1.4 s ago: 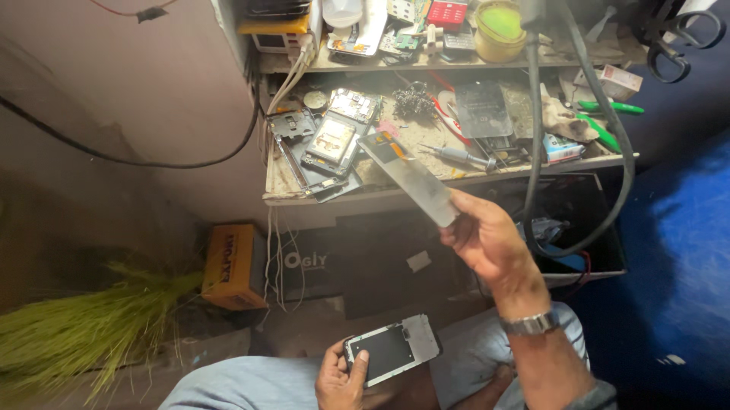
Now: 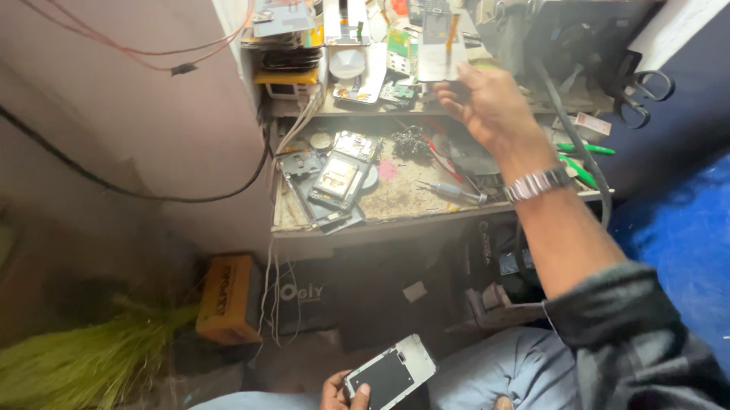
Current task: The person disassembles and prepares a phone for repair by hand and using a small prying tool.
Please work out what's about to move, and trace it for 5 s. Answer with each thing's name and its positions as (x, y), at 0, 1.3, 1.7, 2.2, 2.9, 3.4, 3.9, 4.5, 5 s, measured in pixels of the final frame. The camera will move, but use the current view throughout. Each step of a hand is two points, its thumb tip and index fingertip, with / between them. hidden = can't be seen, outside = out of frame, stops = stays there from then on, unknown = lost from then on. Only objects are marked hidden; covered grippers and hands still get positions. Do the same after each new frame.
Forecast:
dark gray phone cover: (470, 148) hidden (647, 101) (692, 28) hidden hidden hidden hidden hidden
orange utility knife: (451, 117) (451, 117) (451, 117) (451, 117) (451, 117) (451, 117) (463, 115) (462, 122) (468, 126)
right hand: (461, 65)/(444, 69) (551, 130)/(547, 111) (672, 133)/(712, 99) (689, 58)/(723, 35) (538, 88)/(542, 87) (471, 136)/(476, 128) (482, 120)/(495, 115) (473, 132)/(481, 130) (509, 113)/(503, 111)

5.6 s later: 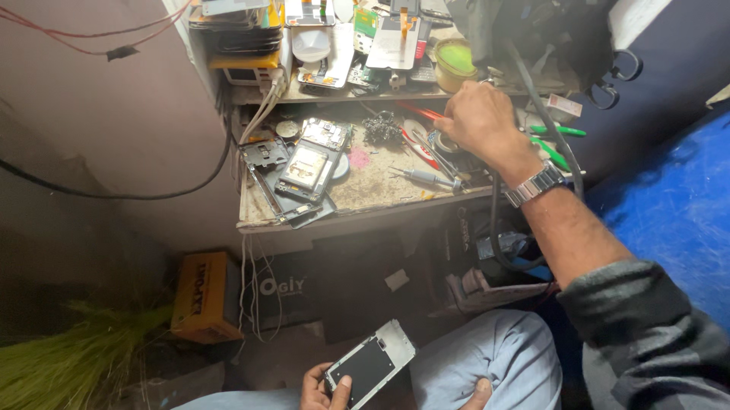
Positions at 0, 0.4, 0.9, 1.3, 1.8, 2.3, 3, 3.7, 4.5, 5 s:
phone body with silver frame and black center: (370, 363) (372, 365) (373, 366) (372, 365) (373, 361) (443, 338) (464, 343) stops
orange utility knife: (427, 113) (439, 105) (442, 114) (439, 119) (464, 78) (534, 269) (470, 379) (464, 377) (466, 375) (469, 369)
left hand: (344, 379)/(331, 366) (347, 379)/(333, 364) (347, 380)/(335, 366) (347, 379)/(333, 365) (348, 378)/(335, 363) (417, 351)/(408, 328) (439, 365)/(438, 345) stops
right hand: (440, 122)/(452, 118) (450, 110)/(453, 94) (465, 121)/(465, 110) (456, 134)/(463, 125) (488, 88)/(497, 85) (514, 312)/(497, 309) (447, 366)/(441, 350) (442, 362)/(436, 345) (443, 362)/(437, 346) (449, 356)/(443, 341)

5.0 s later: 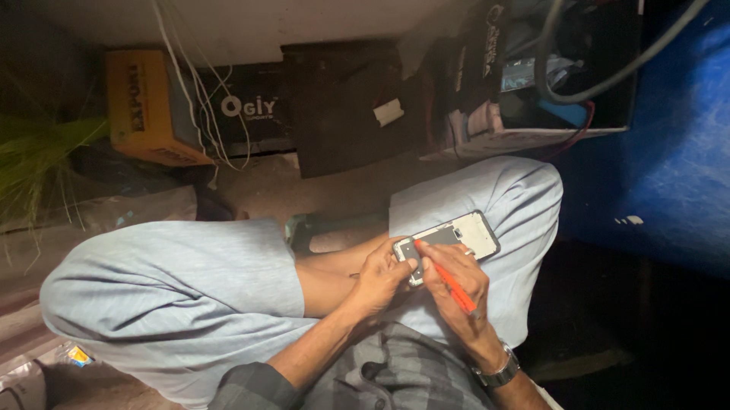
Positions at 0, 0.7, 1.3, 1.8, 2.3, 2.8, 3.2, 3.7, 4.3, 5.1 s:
phone body with silver frame and black center: (446, 244) (439, 247) (436, 249) (436, 257) (439, 258) (438, 259) stops
orange utility knife: (447, 279) (470, 264) (510, 263) (490, 273) (477, 279) (490, 270) (504, 266) (506, 266) (497, 266) (492, 268)
right hand: (426, 260)/(423, 243) (447, 248)/(443, 231) (486, 239)/(486, 224) (469, 258)/(467, 239) (456, 265)/(453, 244) (472, 254)/(469, 236) (486, 249)/(483, 231) (491, 247)/(492, 229) (483, 251)/(481, 233) (479, 251)/(477, 233)

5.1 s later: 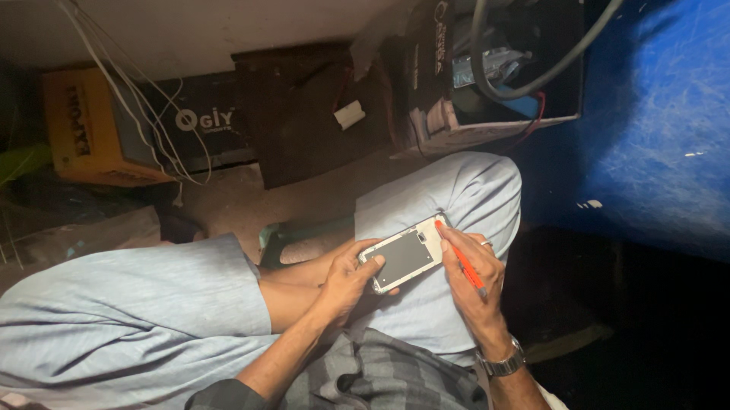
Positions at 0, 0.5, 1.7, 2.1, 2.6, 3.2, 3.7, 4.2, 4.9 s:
phone body with silver frame and black center: (405, 253) (406, 253) (406, 254) (406, 254) (404, 254) (404, 253) (403, 253) (403, 258) (393, 268)
orange utility knife: (461, 260) (455, 266) (451, 266) (450, 267) (451, 261) (461, 257) (461, 259) (467, 252) (439, 248)
left hand: (383, 257)/(389, 244) (381, 257)/(386, 244) (382, 257)/(389, 245) (382, 258)/(388, 245) (380, 257)/(387, 243) (381, 257)/(386, 243) (379, 257)/(384, 243) (375, 260)/(379, 242) (371, 274)/(374, 250)
right hand: (448, 244)/(445, 225) (435, 251)/(430, 234) (432, 254)/(424, 236) (429, 255)/(422, 237) (434, 249)/(428, 232) (444, 242)/(441, 225) (444, 242)/(441, 225) (446, 236)/(448, 220) (410, 246)/(424, 229)

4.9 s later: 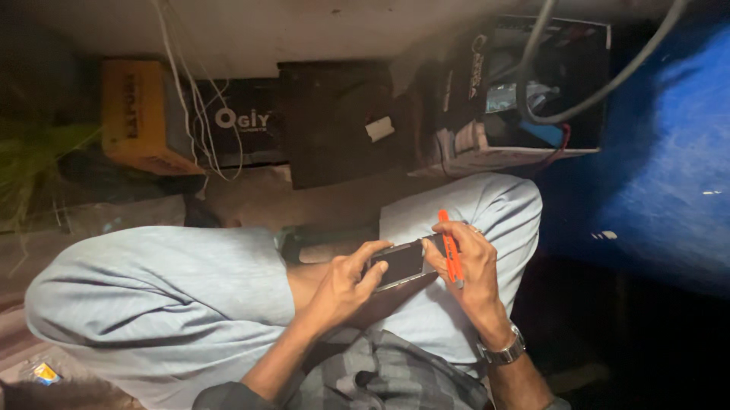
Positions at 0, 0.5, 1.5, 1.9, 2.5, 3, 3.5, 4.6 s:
right hand: (423, 244)/(438, 229) (427, 244)/(434, 229) (437, 240)/(439, 226) (436, 240)/(437, 226) (442, 235)/(442, 222) stops

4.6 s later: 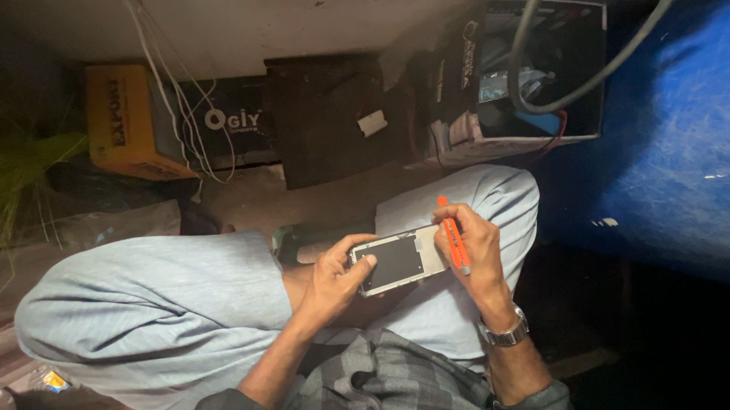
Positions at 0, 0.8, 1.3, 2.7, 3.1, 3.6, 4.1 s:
orange utility knife: (454, 235) (456, 239) (438, 240) (462, 236) stops
right hand: (440, 229)/(439, 217) (436, 229)/(440, 219) (413, 238)/(427, 220) (441, 227)/(446, 215) stops

